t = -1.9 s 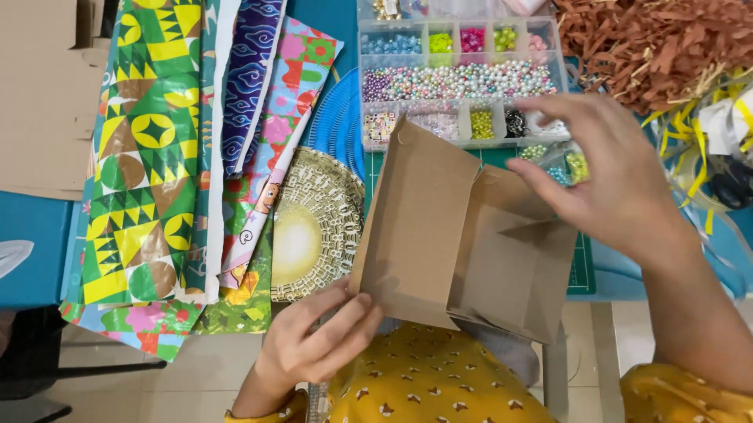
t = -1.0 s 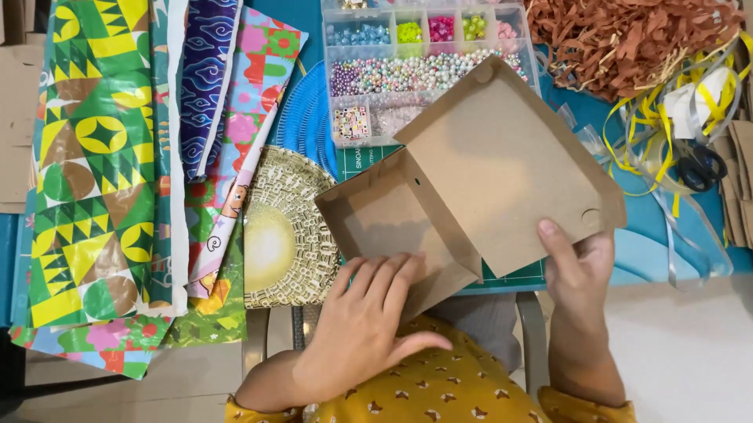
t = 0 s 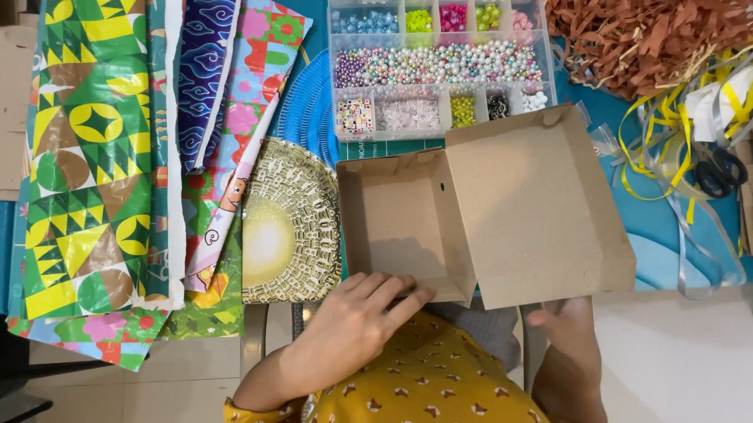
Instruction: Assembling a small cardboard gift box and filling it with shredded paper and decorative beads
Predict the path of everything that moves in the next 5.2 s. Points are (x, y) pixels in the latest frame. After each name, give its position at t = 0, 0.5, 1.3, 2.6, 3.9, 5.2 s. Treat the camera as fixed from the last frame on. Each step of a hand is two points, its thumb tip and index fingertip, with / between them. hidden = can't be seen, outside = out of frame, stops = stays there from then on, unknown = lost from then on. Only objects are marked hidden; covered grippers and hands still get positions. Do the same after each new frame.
small brown cardboard box with hinged lid: (471, 217) (464, 220) (467, 215) (457, 215) (452, 212) (451, 219)
left hand: (382, 304)/(427, 291) (376, 310)/(422, 290) (395, 320)/(425, 310) (443, 285)/(450, 276) (446, 287)/(453, 280) (372, 307)/(376, 281)
right hand: (524, 316)/(557, 257) (476, 294)/(481, 285) (486, 264)/(491, 267) (468, 288)/(464, 294) (452, 293)/(460, 299) (463, 278)/(452, 284)

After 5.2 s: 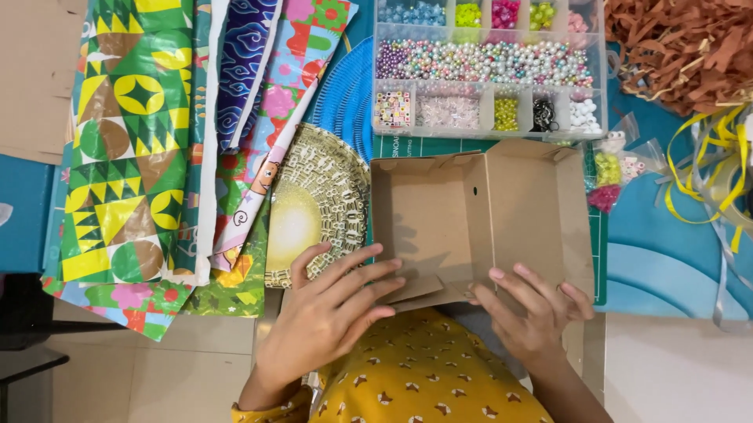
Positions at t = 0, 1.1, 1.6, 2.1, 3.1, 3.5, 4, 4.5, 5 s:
small brown cardboard box with hinged lid: (482, 226) (477, 229) (474, 230) (473, 229) (476, 229) (472, 233) (463, 239) (461, 236) (477, 230)
left hand: (395, 308)/(401, 282) (384, 304)/(397, 291) (379, 308)/(399, 291) (390, 311)/(400, 291) (397, 308)/(392, 299) (381, 303)/(385, 294) (468, 383)/(454, 305) (538, 345)/(538, 305) (569, 340)/(571, 325)
right hand: (487, 287)/(474, 292) (417, 337)/(416, 327) (405, 315)/(405, 308) (396, 323)/(407, 318) (439, 322)/(453, 314) (547, 368)/(575, 311) (547, 316)/(567, 291) (533, 330)/(540, 305) (548, 333)/(565, 332)

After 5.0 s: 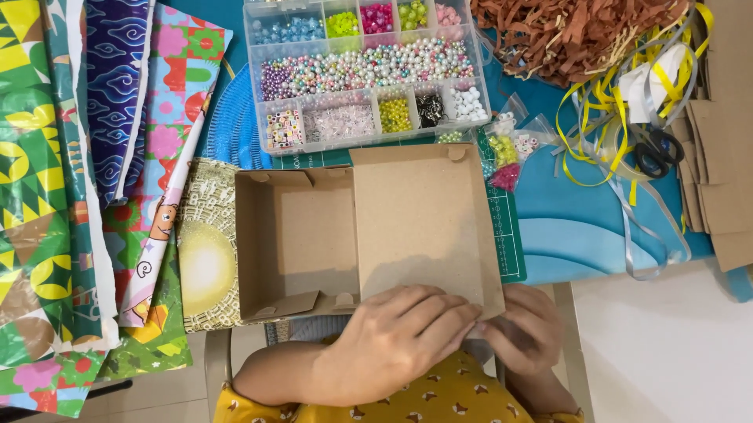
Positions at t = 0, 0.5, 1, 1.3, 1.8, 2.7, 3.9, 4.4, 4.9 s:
small brown cardboard box with hinged lid: (362, 235) (358, 235) (356, 232) (356, 232) (354, 235) (355, 239) (354, 187) (356, 196) (356, 196)
left hand: (472, 324)/(472, 310) (455, 303)/(458, 300) (450, 306)/(475, 295) (450, 304)/(467, 302) (461, 312)/(468, 286) (445, 323)/(436, 305) (338, 314)/(332, 298) (249, 253)/(247, 241) (254, 240)/(248, 225)
right hand: (478, 316)/(491, 312) (463, 324)/(469, 333) (472, 315)/(481, 312) (474, 312)/(480, 316) (480, 306)/(490, 310) (462, 319)/(454, 305) (441, 55)/(428, 59) (547, 47)/outside outside

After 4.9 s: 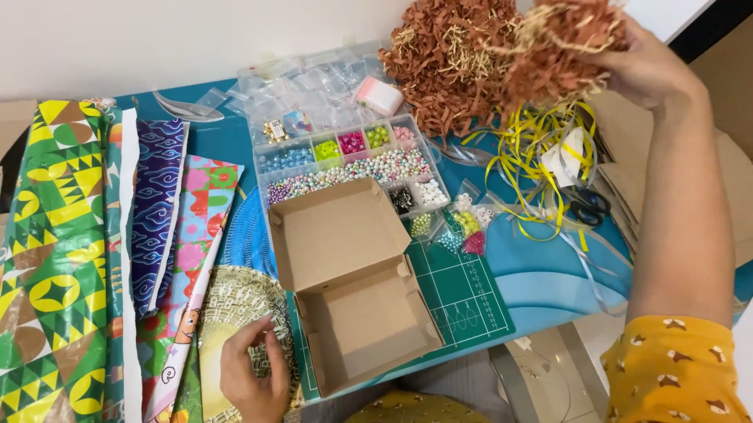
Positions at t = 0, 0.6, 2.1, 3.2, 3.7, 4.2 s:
handful of brown shredded paper: (562, 49) hidden (344, 236) (330, 231) (314, 239) (354, 254)
left hand: (270, 332)/(264, 320) (256, 325)/(249, 312) (327, 233)/(317, 197) (312, 242)/(297, 190) (290, 236)/(279, 194) (351, 304)/(335, 198)
right hand: (575, 57)/(580, 19) (693, 43)/(686, 18) (389, 232)/(384, 194) (404, 230)/(391, 209) (442, 320)/(416, 293) (370, 272)/(384, 188)

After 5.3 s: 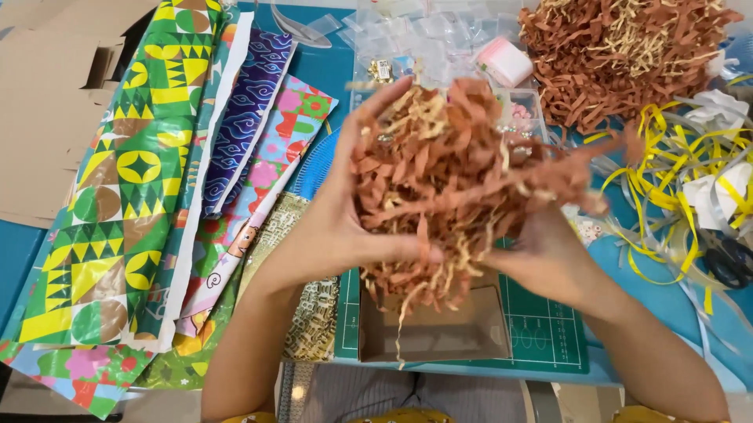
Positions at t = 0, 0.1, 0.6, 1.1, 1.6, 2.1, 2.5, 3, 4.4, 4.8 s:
handful of brown shredded paper: (441, 188) (456, 181) (435, 182) (474, 211) (475, 203) (454, 188) (491, 210) (424, 278) (424, 314) (415, 315)
left hand: (432, 247)/(401, 94) (449, 264)/(410, 112) (398, 217)/(378, 107) (442, 229)/(456, 199) (381, 162)/(364, 161) (454, 252)/(401, 103) (388, 247)/(409, 170) (359, 335)/(390, 262) (303, 342)/(316, 280) (273, 340)/(303, 282)
right hand: (455, 246)/(463, 192) (474, 234)/(488, 169) (488, 301)/(484, 253) (497, 234)/(501, 184) (626, 211)/(607, 165) (461, 245)/(524, 117) (571, 236)/(579, 172) (511, 321)/(479, 220) (390, 300)/(378, 288) (401, 315)/(377, 289)

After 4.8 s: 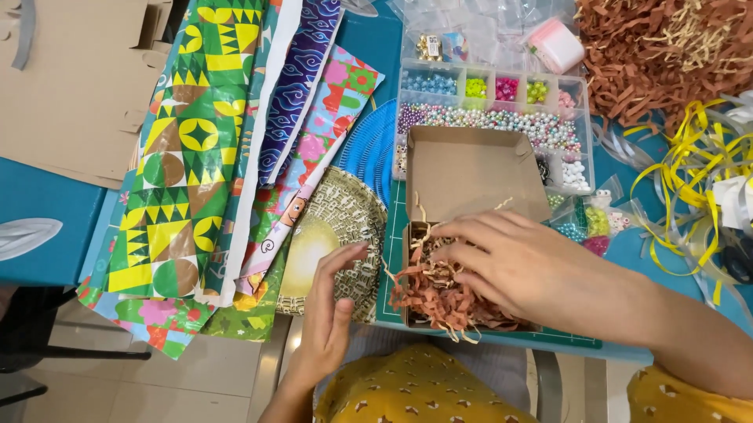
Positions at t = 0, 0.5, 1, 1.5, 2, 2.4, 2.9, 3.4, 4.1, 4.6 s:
small brown cardboard box with hinged lid: (475, 219) (475, 219) (475, 219) (475, 219) (475, 219) (475, 219) (475, 219) (475, 219) (475, 219) (490, 228)
handful of brown shredded paper: (456, 286) (482, 269) (473, 280) (472, 279) (482, 274) (467, 273) (477, 274) (476, 272) (475, 270) (468, 275)
left hand: (344, 300)/(360, 250) (336, 270)/(351, 241) (337, 273)/(355, 244) (358, 296)/(384, 269) (411, 318)/(431, 295) (415, 318)/(434, 294) (385, 277)/(395, 247) (410, 295)/(423, 268) (480, 373)/(465, 294) (486, 389)/(459, 325)
right hand: (451, 286)/(428, 261) (441, 296)/(417, 287) (449, 300)/(427, 275) (485, 266)/(451, 249) (575, 306)/(539, 295) (509, 301)/(478, 290) (560, 293)/(546, 258) (544, 287)/(526, 273) (538, 300)/(512, 285) (483, 281)/(471, 270)

